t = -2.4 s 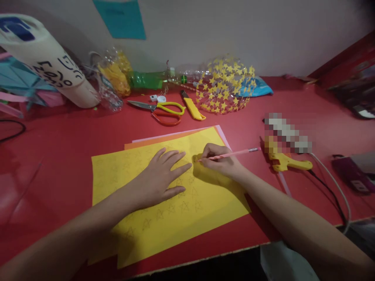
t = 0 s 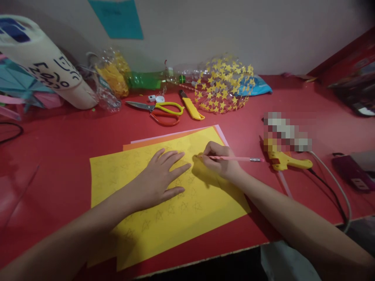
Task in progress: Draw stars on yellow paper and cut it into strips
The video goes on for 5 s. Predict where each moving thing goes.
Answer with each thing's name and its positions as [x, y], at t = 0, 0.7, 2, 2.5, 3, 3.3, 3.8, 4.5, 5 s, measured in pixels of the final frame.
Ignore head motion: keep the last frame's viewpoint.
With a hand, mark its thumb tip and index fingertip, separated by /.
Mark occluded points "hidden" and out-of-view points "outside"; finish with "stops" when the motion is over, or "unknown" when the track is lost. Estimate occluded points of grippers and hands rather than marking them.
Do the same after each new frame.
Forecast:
left hand: [185, 188]/[190, 166] [185, 188]/[191, 166] [176, 177]/[188, 166] stops
right hand: [203, 158]/[208, 159] [203, 163]/[207, 164] [200, 163]/[204, 164] [199, 159]/[205, 160] [200, 158]/[206, 159] [204, 162]/[209, 161] [205, 162]/[209, 162] [202, 163]/[207, 163] [196, 163]/[202, 164]

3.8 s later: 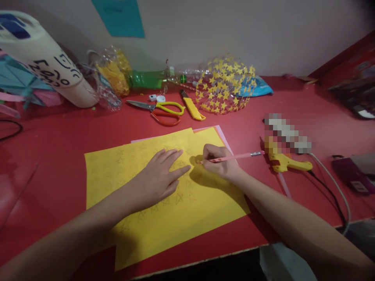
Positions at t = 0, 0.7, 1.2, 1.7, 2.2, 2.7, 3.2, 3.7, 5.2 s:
pink pencil: [233, 158] [230, 159] [225, 163] [234, 162] [233, 165] [228, 169] [229, 164] [240, 160] [231, 166]
left hand: [175, 176]/[190, 168] [175, 176]/[190, 168] [175, 176]/[189, 168] [175, 176]/[190, 167] [175, 176]/[189, 168] [175, 176]/[190, 167] [175, 177]/[190, 168] [177, 181]/[186, 166] [170, 206]/[192, 191]
right hand: [205, 163]/[209, 163] [202, 163]/[207, 163] [196, 163]/[202, 165] [203, 160]/[208, 161] [202, 163]/[207, 165] [202, 168]/[204, 170] [200, 166]/[204, 167] [203, 157]/[207, 155] [199, 170]/[204, 172]

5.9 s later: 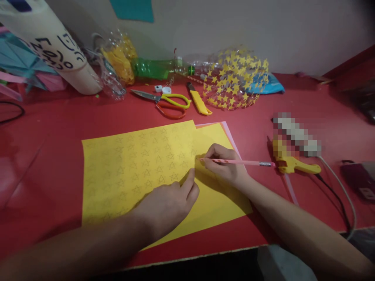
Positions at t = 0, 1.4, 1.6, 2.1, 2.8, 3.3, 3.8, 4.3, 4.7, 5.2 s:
pink pencil: [238, 162] [234, 165] [235, 167] [241, 167] [237, 173] [242, 159] [239, 168] [238, 169] [240, 168] [243, 169]
left hand: [170, 200]/[193, 186] [172, 200]/[194, 186] [173, 200]/[194, 185] [170, 199]/[194, 186] [173, 200]/[196, 183] [171, 198]/[194, 185] [172, 192]/[190, 181] stops
right hand: [203, 160]/[209, 162] [199, 164]/[204, 166] [199, 163]/[204, 166] [206, 162]/[212, 166] [203, 168]/[209, 172] [205, 157]/[211, 163] [207, 170]/[211, 173] [206, 171]/[212, 175] [207, 167]/[212, 170] [210, 169]/[216, 170]

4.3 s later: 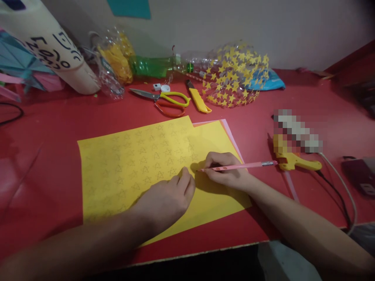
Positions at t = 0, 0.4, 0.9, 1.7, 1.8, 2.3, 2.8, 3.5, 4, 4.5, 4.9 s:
pink pencil: [238, 166] [240, 166] [243, 166] [244, 166] [241, 168] [236, 171] [245, 170] [242, 177] [240, 176] [243, 166] [249, 166]
left hand: [173, 191]/[191, 179] [172, 190]/[191, 179] [173, 191]/[191, 179] [172, 191]/[191, 179] [172, 191]/[191, 179] [174, 191]/[192, 178] [174, 191]/[191, 180] [172, 192]/[191, 180] [173, 192]/[191, 179] [174, 191]/[191, 179] [185, 181]/[190, 163]
right hand: [206, 169]/[212, 173] [206, 165]/[212, 168] [210, 167]/[216, 168] [210, 169]/[215, 171] [208, 169]/[214, 171] [204, 170]/[208, 174] [210, 166]/[215, 169] [208, 171]/[214, 178] [206, 173]/[212, 179] [206, 164]/[213, 169] [209, 166]/[212, 164]

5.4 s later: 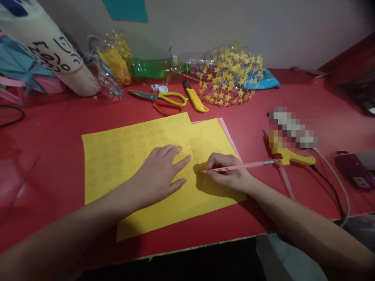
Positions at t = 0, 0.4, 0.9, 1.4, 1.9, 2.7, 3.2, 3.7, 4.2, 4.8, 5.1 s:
pink pencil: [239, 166] [237, 168] [239, 165] [241, 165] [242, 165] [239, 171] [246, 171] [242, 180] [243, 164] [216, 163] [213, 166]
yellow sheet with drawn stars: [141, 163] [141, 163] [141, 163] [141, 163] [141, 163] [141, 163] [141, 163] [141, 163] [141, 163] [151, 165] [150, 172]
left hand: [184, 176]/[190, 158] [184, 177]/[190, 159] [184, 176]/[190, 159] [185, 176]/[190, 158] [184, 177]/[190, 158] [185, 178]/[190, 158] [184, 177]/[190, 159] [184, 178]/[190, 159] [186, 179]/[190, 159] [190, 195]/[199, 171] [156, 151]/[156, 130]
right hand: [208, 171]/[211, 174] [206, 173]/[211, 177] [206, 166]/[211, 169] [212, 172]/[217, 173] [211, 171]/[216, 174] [205, 170]/[211, 174] [212, 168]/[216, 172] [206, 175]/[212, 182] [214, 154]/[213, 156] [203, 158]/[200, 144] [204, 158]/[198, 151]

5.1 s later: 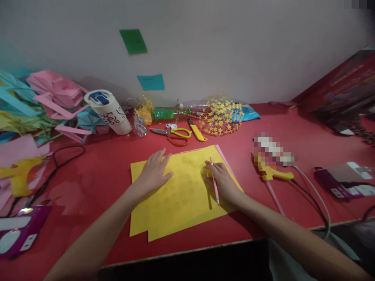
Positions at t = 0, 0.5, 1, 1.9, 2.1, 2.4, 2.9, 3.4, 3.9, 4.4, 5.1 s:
pink pencil: [214, 182] [231, 178] [224, 180] [235, 194] [236, 194] [235, 178] [226, 169] [235, 141] [197, 138] [200, 143] [200, 143]
yellow sheet with drawn stars: [169, 187] [183, 191] [188, 192] [190, 223] [188, 222] [196, 218] [200, 208] [215, 210] stops
stack of yellow, orange and pink paper: [192, 197] [192, 197] [193, 197] [198, 203] [189, 194] [165, 187] [129, 201] [126, 200] [127, 200] [118, 195] [115, 196]
left hand: [171, 172]/[171, 156] [169, 166]/[165, 169] [177, 164]/[176, 155] [185, 186]/[190, 178] [173, 180]/[177, 174] [161, 184]/[165, 177] [109, 181]/[105, 173] [178, 171]/[181, 172] [169, 187]/[172, 163] [156, 188]/[165, 172] [201, 210]/[203, 183]
right hand: [207, 176]/[202, 171] [216, 172]/[219, 164] [228, 173]/[226, 169] [228, 185]/[230, 184] [222, 181]/[224, 179] [224, 171]/[224, 168] [219, 163]/[221, 160] [224, 139]/[222, 145] [198, 143]/[201, 139] [209, 160]/[208, 156] [206, 152]/[203, 148]

